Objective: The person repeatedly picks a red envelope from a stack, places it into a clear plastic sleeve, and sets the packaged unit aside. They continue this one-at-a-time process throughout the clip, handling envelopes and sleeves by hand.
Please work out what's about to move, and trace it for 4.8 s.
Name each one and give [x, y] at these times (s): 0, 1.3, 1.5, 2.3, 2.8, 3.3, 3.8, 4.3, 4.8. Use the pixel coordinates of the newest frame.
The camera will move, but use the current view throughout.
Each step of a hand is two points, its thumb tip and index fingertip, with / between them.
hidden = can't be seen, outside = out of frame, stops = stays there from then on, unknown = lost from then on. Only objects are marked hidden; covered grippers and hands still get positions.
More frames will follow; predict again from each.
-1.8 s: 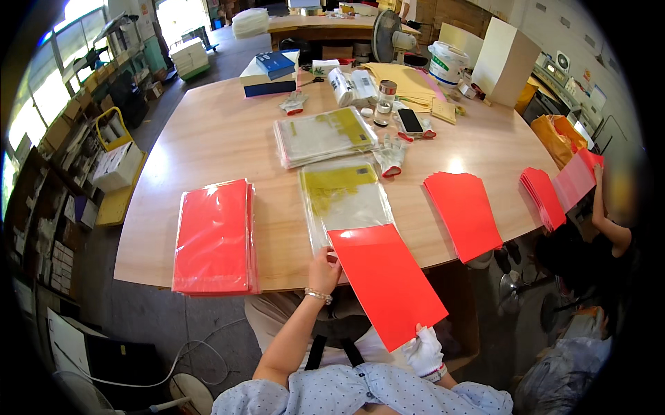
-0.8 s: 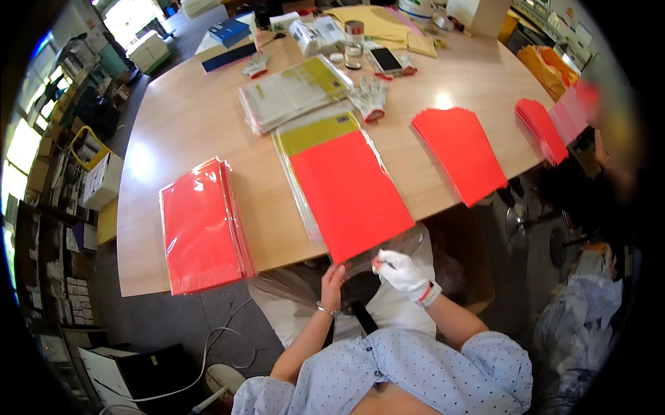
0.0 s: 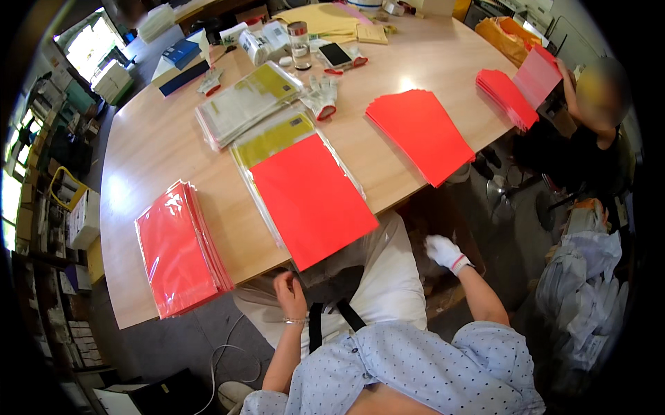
red envelope: [313, 199] [167, 250] [174, 247] stops
clear plastic sleeve: [310, 195] [167, 250] [174, 247] stops
red envelope: [424, 135] [424, 135] [424, 135] [423, 133] [428, 161] [401, 205] [363, 234] [357, 243] [337, 233]
left hand: [298, 278]/[298, 272] [152, 300]/[147, 294] [163, 288]/[148, 273] [230, 261]/[230, 252] [294, 215]/[290, 208] [291, 201]/[289, 198] [280, 206]/[281, 205] [328, 227]/[312, 213] [335, 254]/[334, 249]
right hand: [430, 255]/[429, 246] [210, 277]/[207, 268] [208, 278]/[207, 272] [436, 184]/[439, 174] [454, 204]/[457, 201] [461, 222]/[453, 207] [427, 259]/[421, 252] [421, 270]/[414, 267] [391, 269]/[384, 267]

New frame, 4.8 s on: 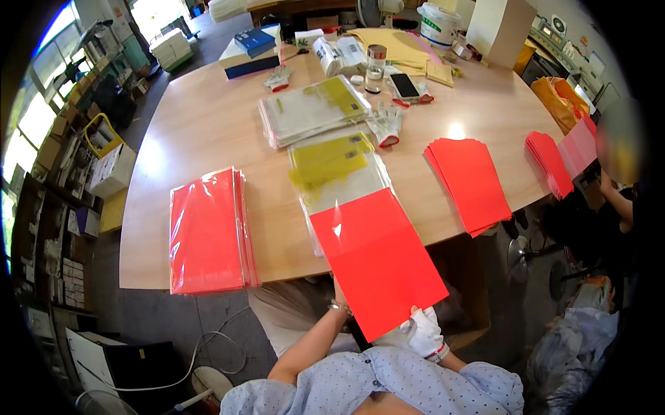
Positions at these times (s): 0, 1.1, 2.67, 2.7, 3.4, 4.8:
red envelope: [378, 259] [364, 219] [327, 231] [296, 225] [208, 231] [206, 233]
clear plastic sleeve: [343, 197] [361, 213] [326, 230] [295, 225] [208, 231] [206, 233]
red envelope: [471, 185] [471, 185] [471, 185] [471, 185] [471, 185] [461, 226]
clear plastic sleeve: hidden hidden [375, 192] [375, 192] [375, 192] [349, 188]
left hand: [362, 277]/[362, 272] [332, 283]/[344, 281] [282, 282]/[280, 272] [255, 282]/[254, 272] [210, 256]/[199, 238] [333, 216]/[334, 215]
right hand: [415, 304]/[410, 300] [345, 292]/[346, 287] [375, 273]/[371, 260] [356, 273]/[352, 259] [285, 272]/[282, 264] [496, 260]/[494, 250]

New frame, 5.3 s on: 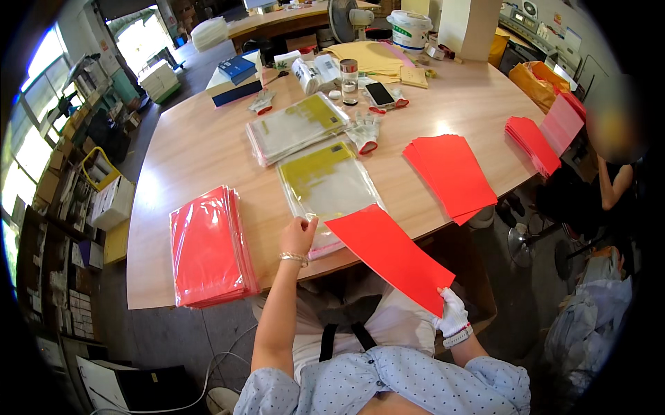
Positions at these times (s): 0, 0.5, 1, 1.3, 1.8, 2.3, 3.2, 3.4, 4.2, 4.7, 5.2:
red envelope: [391, 254] [384, 252] [376, 251] [371, 253] [350, 220] [347, 224] [349, 227] [347, 228] [208, 245] stops
clear plastic sleeve: [330, 193] [324, 190] [324, 191] [343, 212] [347, 216] [345, 221] [349, 226] [347, 228] [208, 245] stops
red envelope: [455, 176] [455, 176] [455, 176] [455, 176] [455, 176] [455, 176] [455, 176] [455, 176] [455, 176] [452, 173] [454, 201]
left hand: [312, 224]/[306, 220] [327, 231]/[306, 219] [345, 234]/[344, 224] [375, 287]/[375, 278] [343, 285]/[346, 278] [323, 289]/[338, 290] [316, 281]/[318, 287] [318, 278]/[319, 278] [205, 274]/[195, 255] [215, 268]/[201, 253] [351, 236]/[348, 233]
right hand: [441, 289]/[435, 283] [434, 286]/[430, 282] [429, 284]/[423, 282] [413, 289]/[409, 288] [371, 284]/[369, 284] [455, 243]/[455, 246] [402, 250]/[405, 251] [399, 258]/[397, 255] [246, 281]/[243, 274] [453, 217]/[453, 206] [459, 252]/[461, 243]

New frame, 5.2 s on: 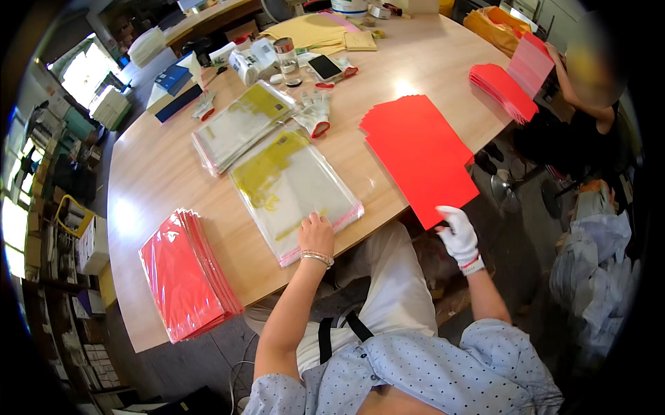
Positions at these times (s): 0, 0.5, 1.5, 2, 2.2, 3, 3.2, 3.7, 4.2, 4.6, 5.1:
red envelope: [428, 171] [416, 196] [370, 253] [324, 213] [324, 213] [322, 215] [321, 216] [319, 218] [242, 240] [180, 277] [184, 273]
clear plastic sleeve: [294, 194] [292, 194] [290, 192] [316, 205] [319, 209] [320, 212] [321, 216] [319, 218] [242, 240] [180, 277] [184, 273]
left hand: [324, 228]/[321, 225] [288, 226]/[285, 225] [324, 247]/[299, 236] [362, 272]/[363, 266] [344, 280]/[342, 270] [314, 289]/[321, 287] [314, 291]/[307, 282] [299, 279]/[300, 287] [223, 313]/[220, 305] [171, 327]/[157, 317] [193, 295]/[179, 281]
right hand: [443, 224]/[445, 215] [464, 216]/[458, 207] [429, 274]/[421, 273] [376, 250]/[371, 251] [372, 263]/[366, 265] [465, 252]/[466, 251] [407, 243]/[406, 236] [382, 232]/[388, 234] [312, 271]/[302, 260] [217, 303]/[215, 298] [365, 265]/[360, 257]

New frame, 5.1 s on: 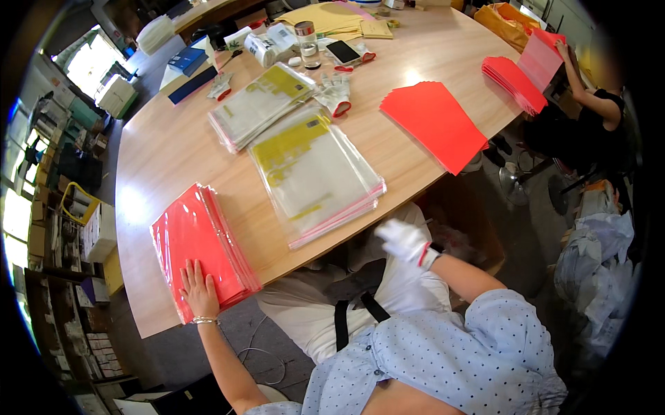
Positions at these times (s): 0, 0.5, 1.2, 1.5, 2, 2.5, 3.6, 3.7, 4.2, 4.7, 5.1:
red envelope: [437, 126] [437, 126] [438, 123] [389, 253] [385, 225] [378, 227] [343, 190] [342, 190] [340, 190] [338, 194] [339, 199]
clear plastic sleeve: [316, 176] [316, 176] [313, 173] [315, 168] [308, 163] [309, 165] [336, 184] [336, 185] [337, 187] [336, 191] [340, 198]
left hand: [207, 275]/[192, 261] [294, 247]/[293, 229] [310, 212]/[300, 212] [309, 207]/[301, 208] [298, 205]/[294, 203] [308, 210]/[302, 205] [380, 255]/[376, 245] [372, 253]/[368, 244] [329, 265]/[342, 261] [324, 274]/[316, 265] [327, 265]/[322, 266]
right hand: [385, 244]/[380, 236] [471, 193]/[468, 187] [479, 141]/[475, 137] [455, 247]/[443, 239] [444, 256]/[436, 249] [430, 262]/[425, 256] [392, 230]/[385, 231] [389, 229]/[382, 232] [343, 271]/[343, 268] [447, 241]/[445, 232] [405, 219]/[408, 219]

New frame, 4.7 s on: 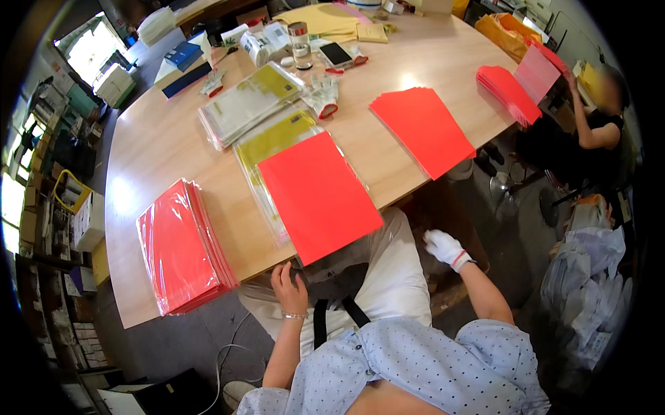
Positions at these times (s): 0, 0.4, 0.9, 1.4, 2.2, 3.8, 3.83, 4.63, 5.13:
red envelope: [319, 196] [319, 200] [315, 202] [170, 246] [179, 248] stops
clear plastic sleeve: [317, 193] [319, 200] [315, 202] [170, 246] [179, 248] stops
red envelope: [426, 131] [426, 131] [426, 131] [426, 131] [427, 130] [371, 236] [373, 234] [335, 213] [316, 193]
clear plastic sleeve: hidden hidden hidden [296, 174] [296, 174] [290, 173] [290, 172] [305, 181] [312, 191]
left hand: [301, 274]/[293, 266] [304, 266]/[299, 267] [299, 261]/[299, 260] [158, 305]/[148, 295] [206, 264]/[204, 256] [289, 214]/[295, 215] [290, 215]/[296, 215] [361, 255]/[361, 251] [320, 265]/[330, 261]
right hand: [429, 247]/[427, 238] [384, 224]/[387, 224] [376, 223]/[373, 216] [210, 274]/[209, 271] [436, 180]/[433, 167] [430, 257]/[423, 251] [431, 256]/[425, 250] [385, 249]/[378, 251] [339, 261]/[339, 257]

